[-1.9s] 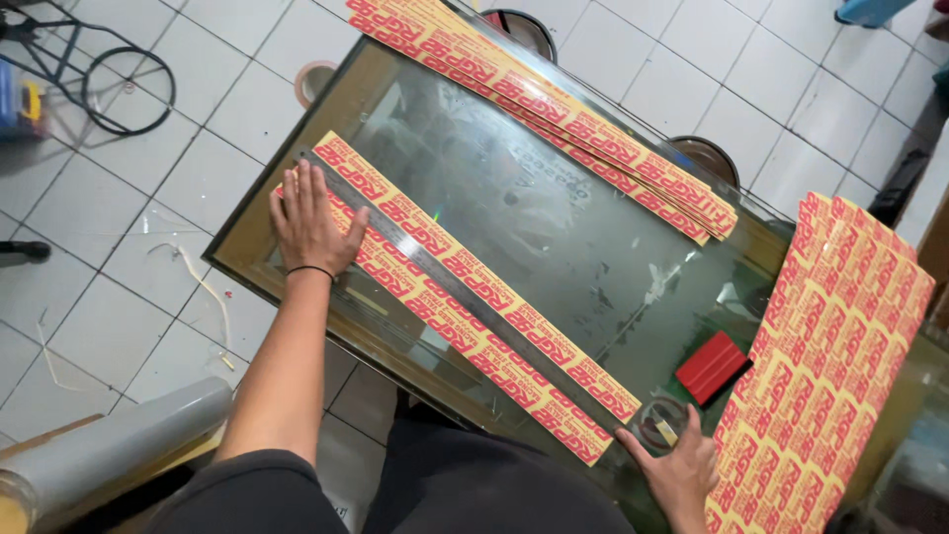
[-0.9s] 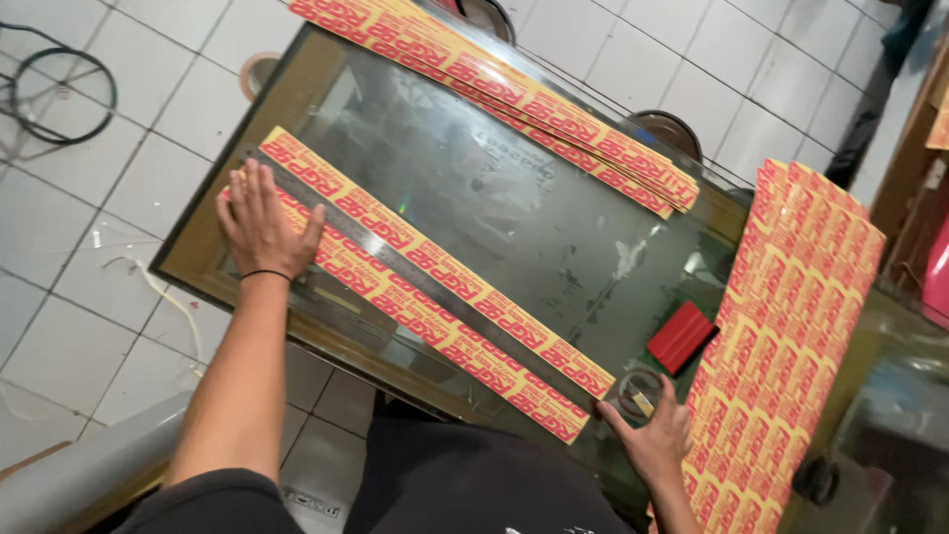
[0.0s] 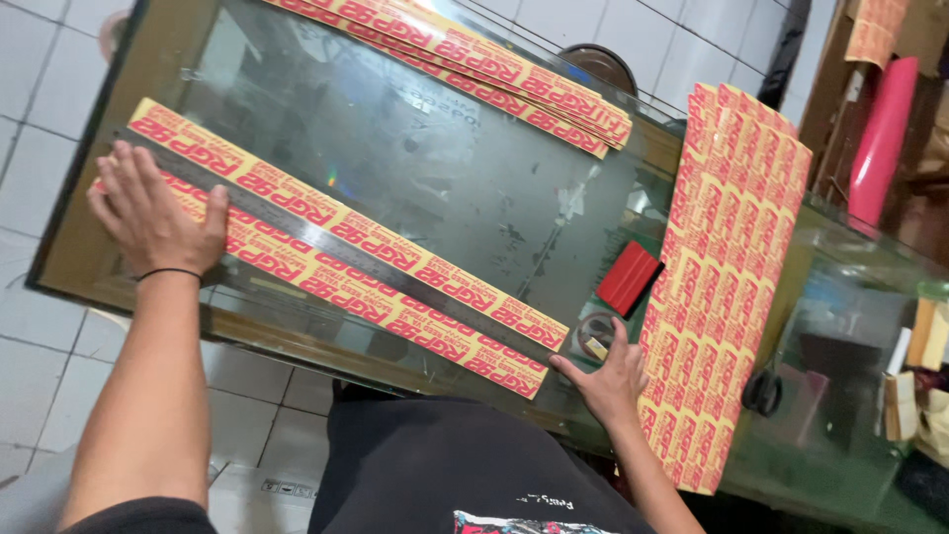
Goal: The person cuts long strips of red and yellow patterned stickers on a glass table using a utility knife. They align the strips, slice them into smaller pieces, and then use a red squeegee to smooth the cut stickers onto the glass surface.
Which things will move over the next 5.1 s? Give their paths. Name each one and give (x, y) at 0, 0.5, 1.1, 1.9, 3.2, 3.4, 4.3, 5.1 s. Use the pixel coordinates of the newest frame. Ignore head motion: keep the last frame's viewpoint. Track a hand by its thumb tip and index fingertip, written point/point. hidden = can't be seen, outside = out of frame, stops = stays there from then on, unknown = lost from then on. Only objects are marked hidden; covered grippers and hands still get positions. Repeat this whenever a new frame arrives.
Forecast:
steel ruler: (335, 246) (357, 256) (365, 260) (322, 240) (372, 261) (338, 252) (345, 246) (351, 253)
yellow utility knife: (595, 347) (598, 347) (600, 345) (185, 130) (331, 212) (313, 205) (434, 278) (431, 280)
red and yellow sticker strip: (329, 255) (353, 265) (361, 270) (301, 265) (350, 288) (363, 300) (355, 276) (342, 277)
left hand: (220, 188)/(138, 149) (222, 187)/(139, 145) (262, 206)/(135, 143) (258, 206)/(149, 147) (321, 230)/(237, 195) (367, 269)/(283, 223) (389, 265)/(294, 222) (482, 323)/(403, 276)
right hand: (553, 359)/(613, 320) (555, 358)/(620, 318) (556, 351)/(625, 317) (195, 146)/(226, 153) (347, 227)/(359, 223) (350, 224)/(363, 223) (451, 296)/(456, 291) (449, 296)/(459, 290)

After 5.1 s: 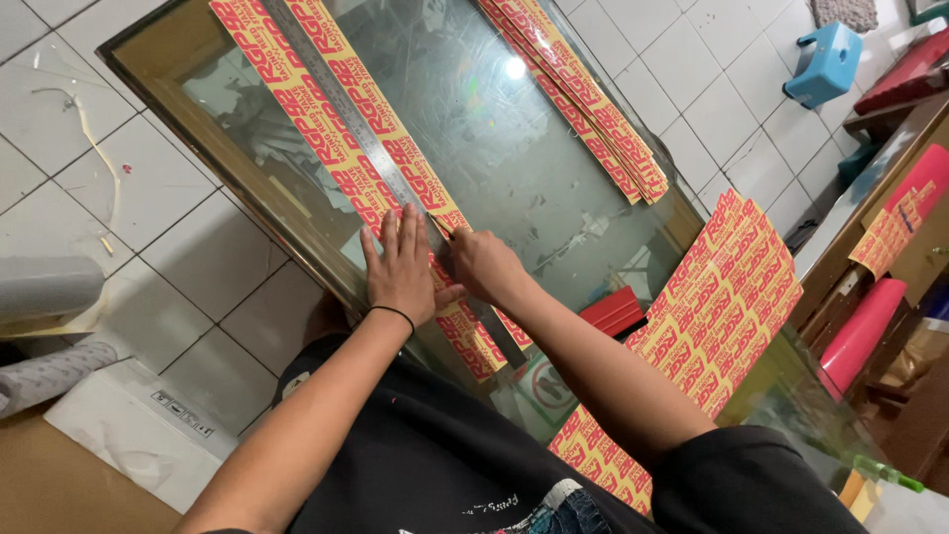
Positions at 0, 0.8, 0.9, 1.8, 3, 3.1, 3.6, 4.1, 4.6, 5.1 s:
steel ruler: (389, 172) (403, 198) (401, 187) (382, 167) (382, 167) (382, 167) (382, 167) (400, 185) (402, 195) (374, 198)
yellow utility knife: (443, 230) (534, 367) (541, 376) (495, 257) (587, 102) (587, 102) (517, 304) (529, 360) (510, 366) (498, 373)
red and yellow sticker strip: (371, 185) (379, 198) (376, 190) (352, 181) (359, 180) (359, 180) (358, 178) (373, 201) (372, 202) (389, 193)
red and yellow sticker strip: hidden hidden hidden (402, 152) (499, 18) (499, 17) (517, 33) stops
left hand: (468, 292)/(420, 217) (465, 289)/(419, 218) (467, 290)/(420, 218) (452, 293)/(417, 225) outside outside (326, 131)/(314, 100) (364, 152)/(320, 92) (319, 117)/(284, 68) (300, 79)/(267, 40)
right hand: (452, 249)/(462, 253) (542, 391)/(541, 377) (550, 405)/(550, 393) (486, 277)/(499, 277) (566, 129)/(597, 94) (573, 127)/(595, 97) (498, 296)/(512, 298) (509, 371)/(528, 377) (486, 373)/(503, 352) (477, 377)/(491, 365)

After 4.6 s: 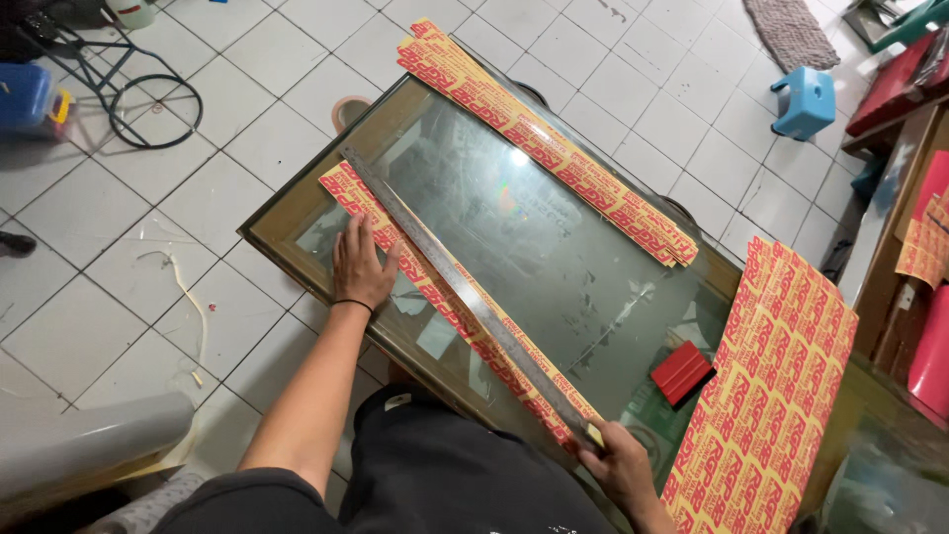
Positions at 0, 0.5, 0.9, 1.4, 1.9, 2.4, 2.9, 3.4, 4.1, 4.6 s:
steel ruler: (467, 294) (447, 301) (443, 301) (434, 291) (431, 283) (434, 282) (435, 282) (442, 293) (446, 301) (447, 299)
yellow utility knife: (593, 435) (583, 443) (575, 438) (581, 439) (629, 434) stops
red and yellow sticker strip: (445, 304) (456, 294) (452, 293) (443, 289) (434, 281) (434, 279) (434, 278) (445, 289) (453, 294) (454, 294)
left hand: (397, 245)/(368, 214) (380, 220)/(351, 196) (376, 222)/(348, 188) stops
right hand: (571, 445)/(583, 421) (564, 450)/(574, 436) (562, 450)/(575, 428) (567, 446)/(584, 434) (584, 450)/(640, 421) stops

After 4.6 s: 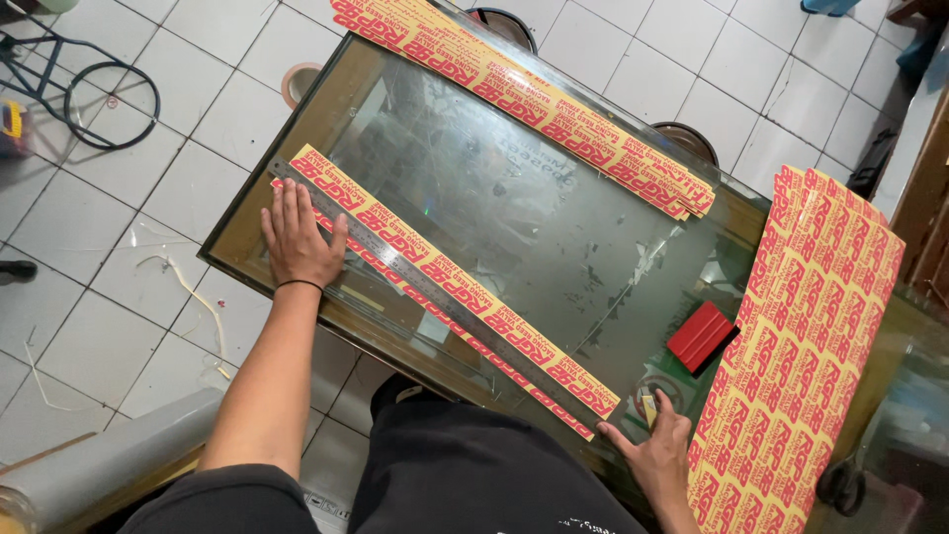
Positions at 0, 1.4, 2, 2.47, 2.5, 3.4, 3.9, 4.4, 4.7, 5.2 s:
steel ruler: (434, 294) (412, 273) (429, 289) (424, 286) (423, 287) (436, 286) (455, 312) stops
yellow utility knife: (648, 406) (307, 170) (368, 220) (392, 239) (394, 239) (481, 314) stops
red and yellow sticker strip: (443, 282) (428, 275) (464, 302) (456, 295) (456, 298) (443, 274) (447, 285) stops
left hand: (341, 217)/(299, 185) (382, 246)/(308, 187) (376, 248)/(310, 184) (408, 267)/(343, 223) (419, 274)/(355, 235) (450, 298)/(384, 251) (529, 372)/(466, 318) (529, 369)/(465, 317) (541, 380)/(464, 318) (539, 380)/(466, 319)
right hand: (601, 431)/(658, 392) (317, 180)/(306, 168) (374, 248)/(366, 217) (416, 254)/(401, 240) (415, 249)/(402, 239) (498, 340)/(482, 308) (497, 323)/(483, 312) stops

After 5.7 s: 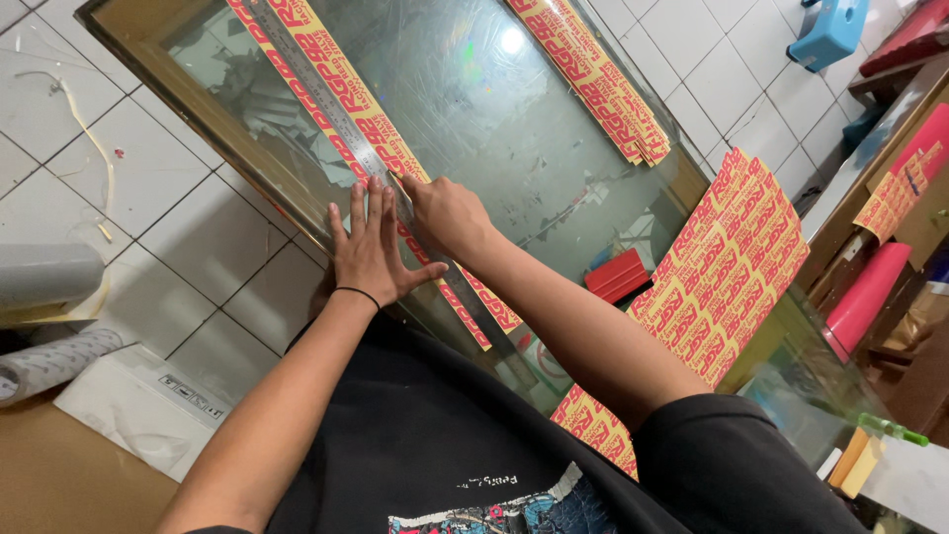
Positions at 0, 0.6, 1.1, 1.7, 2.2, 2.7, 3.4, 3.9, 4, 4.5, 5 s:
steel ruler: (380, 175) (379, 175) (380, 179) (392, 188) (380, 164) (383, 186) (403, 107) (427, 122) stops
yellow utility knife: (400, 185) (403, 186) (435, 234) (499, 324) (529, 356) (499, 336) (535, 244) (433, 206) (424, 207) (401, 188) (388, 182)
red and yellow sticker strip: (381, 141) (382, 141) (386, 155) (400, 171) (390, 149) (377, 150) (363, 164) (341, 163) (326, 140) (276, 108) (231, 125)
red and yellow sticker strip: hidden hidden hidden hidden hidden hidden (383, 143) (384, 140) (380, 134) (360, 135) (346, 125)
left hand: (449, 272)/(389, 190) (450, 271)/(389, 191) (446, 269)/(390, 189) (445, 266)/(390, 187) (448, 260)/(384, 175) (408, 246)/(364, 186) (417, 220)/(380, 147) (368, 190)/(353, 130) (351, 185)/(341, 122) (308, 151)/(268, 85) (278, 154)/(290, 128)
right hand: (422, 203)/(404, 189) (425, 210)/(404, 186) (442, 270)/(436, 226) (509, 352)/(498, 322) (534, 378)/(535, 348) (487, 351)/(505, 353) (537, 260)/(541, 246) (421, 222)/(442, 221) (423, 218)/(440, 228) (401, 218)/(411, 215) (383, 213)/(395, 208)

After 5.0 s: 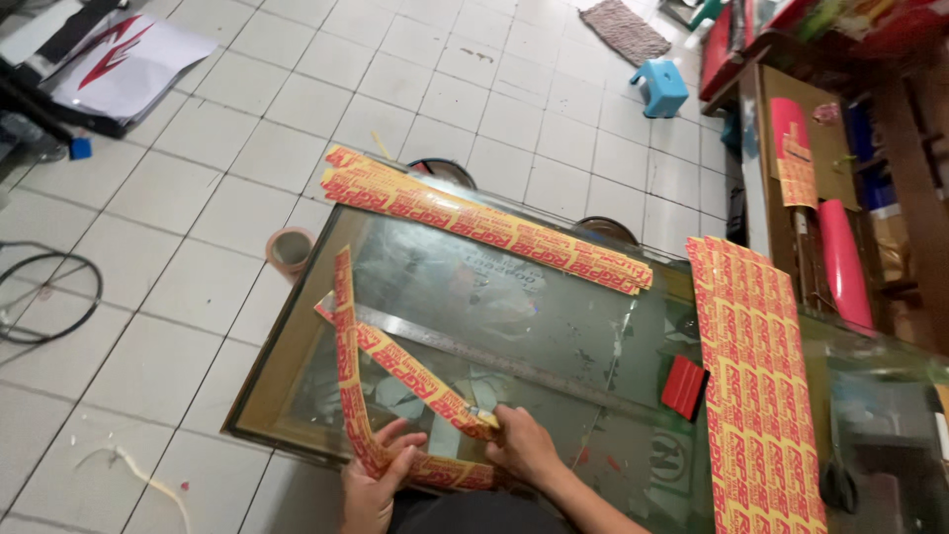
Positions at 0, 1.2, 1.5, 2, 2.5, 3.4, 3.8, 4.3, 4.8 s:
yellow utility knife: (483, 417) (541, 419) (586, 286) (556, 242) (559, 246) (546, 246) (591, 264) (718, 389) (749, 402)
red and yellow sticker strip: (368, 449) (424, 364) (455, 259) (476, 238) (480, 237) (465, 230) (468, 229) (489, 227) (489, 227)
red and yellow sticker strip: (437, 395) (417, 367) (469, 254) (486, 231) hidden hidden hidden hidden hidden
stack of narrow sticker strips: (486, 220) (486, 220) (486, 220) (481, 223) (479, 231) (470, 232) (470, 230) (483, 230) (483, 230)
wide red and yellow sticker sheets: (756, 386) (756, 386) (756, 386) (756, 386) (756, 386) (756, 386) (756, 386) (778, 405) (773, 410)
left hand: (411, 451)/(404, 423) (373, 307)/(389, 292) (392, 209)/(397, 206) (461, 256)/(461, 185) (467, 237)/(469, 209) (525, 253)/(526, 229) (534, 266)/(535, 227) (658, 407)/(675, 373) (701, 413)/(710, 378)
right hand: (493, 443)/(500, 434) (540, 436)/(536, 405) (590, 301)/(593, 275) (555, 265)/(561, 227) (564, 270)/(565, 235) (539, 258)/(553, 238) (585, 272)/(602, 256) (705, 389)/(729, 393) (738, 404)/(755, 407)

